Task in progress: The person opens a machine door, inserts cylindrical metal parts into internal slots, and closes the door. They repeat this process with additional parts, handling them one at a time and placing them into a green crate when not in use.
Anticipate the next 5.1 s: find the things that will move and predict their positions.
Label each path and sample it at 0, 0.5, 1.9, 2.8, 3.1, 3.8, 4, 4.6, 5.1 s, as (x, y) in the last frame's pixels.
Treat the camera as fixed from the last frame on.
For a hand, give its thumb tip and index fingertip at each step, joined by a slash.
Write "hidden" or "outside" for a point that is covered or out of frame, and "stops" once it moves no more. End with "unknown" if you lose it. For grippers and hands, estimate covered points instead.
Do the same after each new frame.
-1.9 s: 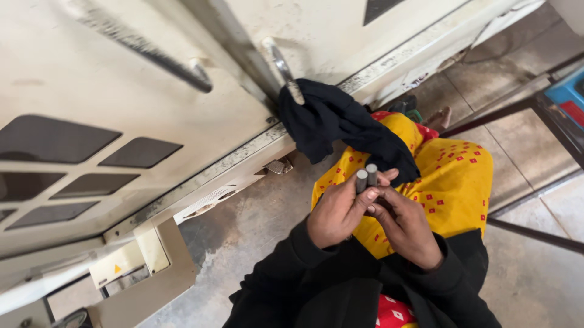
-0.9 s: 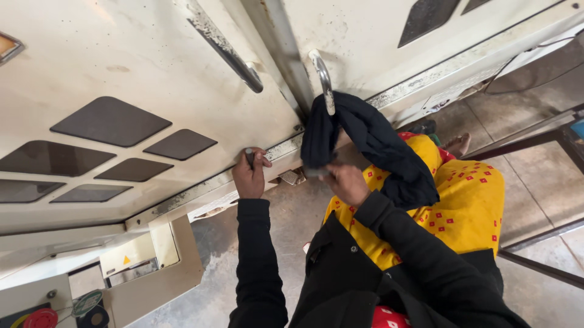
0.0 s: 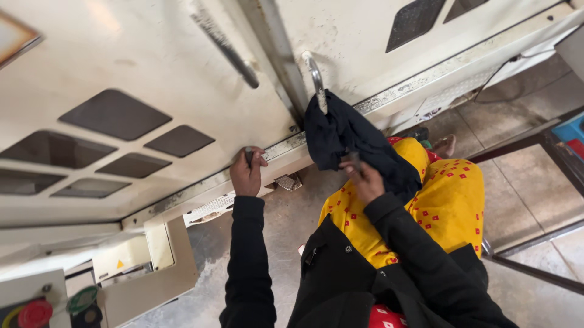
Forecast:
dark cylindrical metal rod: (249, 156) (251, 150) (262, 147) (253, 167) (240, 134) (253, 53) stops
dark cylindrical metal rod: (355, 162) (378, 137) (363, 81) (334, 82) stops
black cloth: (351, 141) (363, 121) (322, 128) (309, 149) stops
left hand: (258, 150)/(260, 153) (256, 144)/(261, 149) (268, 143)/(264, 144) (231, 162)/(230, 151) (237, 120)/(240, 90) (267, 31)/(274, 12) (267, 27)/(274, 10) (267, 27)/(274, 7) (264, 31)/(273, 11)
right hand: (346, 167)/(342, 163) (367, 136)/(361, 126) (361, 71)/(353, 78) (323, 81)/(318, 83) (322, 84)/(317, 83) (324, 78)/(320, 81) stops

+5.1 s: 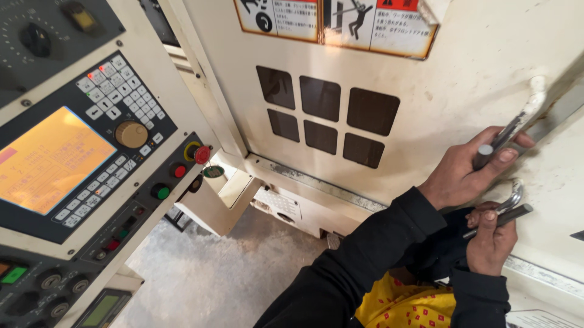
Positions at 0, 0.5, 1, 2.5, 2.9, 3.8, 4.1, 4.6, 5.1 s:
left hand: (515, 156)/(523, 148) (506, 163)/(526, 145) (503, 168)/(511, 131) (506, 169)/(513, 134) (507, 168)/(514, 134) (504, 171)/(512, 134) (504, 170)/(515, 134) (506, 168)/(518, 145) (506, 169)/(520, 158)
right hand: (490, 210)/(479, 210) (491, 213)/(481, 216) (491, 219)/(480, 219) (491, 222)/(482, 220) (492, 222)/(483, 220) (491, 221)/(482, 219) (493, 219)/(482, 218) stops

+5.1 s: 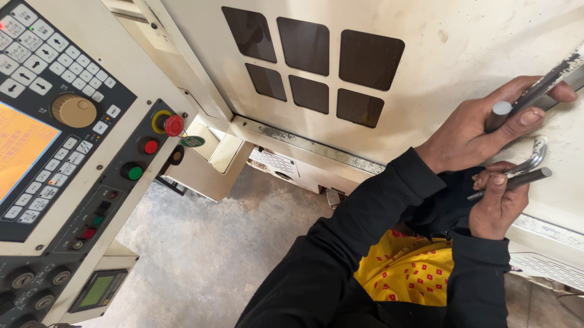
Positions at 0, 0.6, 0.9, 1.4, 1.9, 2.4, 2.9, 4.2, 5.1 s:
left hand: (529, 123)/(547, 108) (530, 123)/(548, 97) (533, 125)/(544, 103) (531, 126)/(547, 98) (529, 124)/(542, 100) (529, 122)/(546, 94) (531, 121)/(546, 96) (532, 120)/(549, 91) (533, 120)/(548, 88)

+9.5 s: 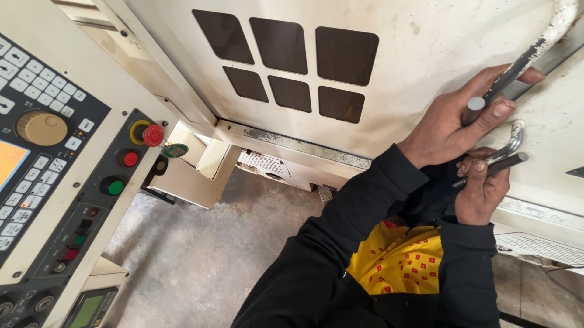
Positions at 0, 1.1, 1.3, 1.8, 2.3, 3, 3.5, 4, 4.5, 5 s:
dark cylindrical metal rod: (473, 110) (472, 110) (473, 110) (474, 112) (472, 113) (468, 111) (451, 115) (412, 122) (408, 135) (418, 147)
dark cylindrical metal rod: (492, 170) (496, 172) (499, 172) (507, 175) (510, 176) (514, 175) outside (583, 215) (565, 229) (548, 241)
cream sliding machine door with warning labels: (347, 15) (347, 15) (347, 15) (347, 13) (348, 13) (350, 12) (371, 10) (393, 7) (452, 101) (489, 59)
cream sliding machine door with chrome handle: (555, 138) (555, 138) (555, 138) (555, 138) (555, 138) outside outside outside outside hidden
left hand: (508, 109)/(516, 84) (511, 109)/(527, 79) (512, 109)/(530, 78) (516, 111)/(530, 79) (514, 109)/(523, 75) (507, 107)/(521, 78) (498, 106)/(502, 80) (423, 82)/(421, 75) (418, 100)/(409, 82) (400, 127)/(431, 120)
right hand: (481, 160)/(472, 155) (485, 162)/(478, 156) (487, 162)/(480, 156) (495, 164)/(487, 159) (498, 166)/(489, 160) (502, 163)/(492, 160) outside/(580, 191) outside outside outside

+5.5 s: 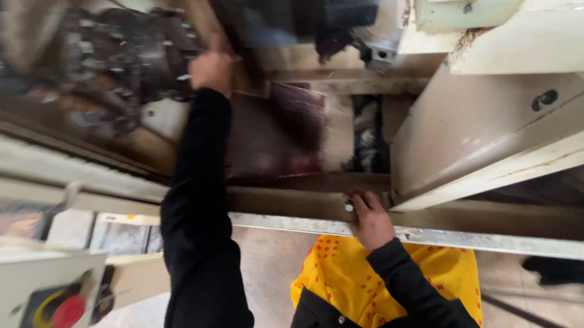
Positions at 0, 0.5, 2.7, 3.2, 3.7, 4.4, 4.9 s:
dark cylindrical metal rod: (238, 181) (264, 177) (266, 196) (259, 189) (340, 190) (468, 193) (478, 199)
dark cylindrical metal rod: (349, 205) (352, 190) hidden (195, 87) (195, 87) hidden hidden
shiny machined metal pin: (224, 60) hidden (304, 190) (291, 180) (277, 165) (455, 104) (455, 71)
left hand: (223, 58)/(222, 58) (274, 174)/(286, 164) (268, 199)/(268, 179) (261, 193)/(261, 175) (281, 175)/(283, 173) outside (530, 39)/(541, 36)
right hand: (355, 212)/(350, 195) (346, 189)/(344, 178) unknown

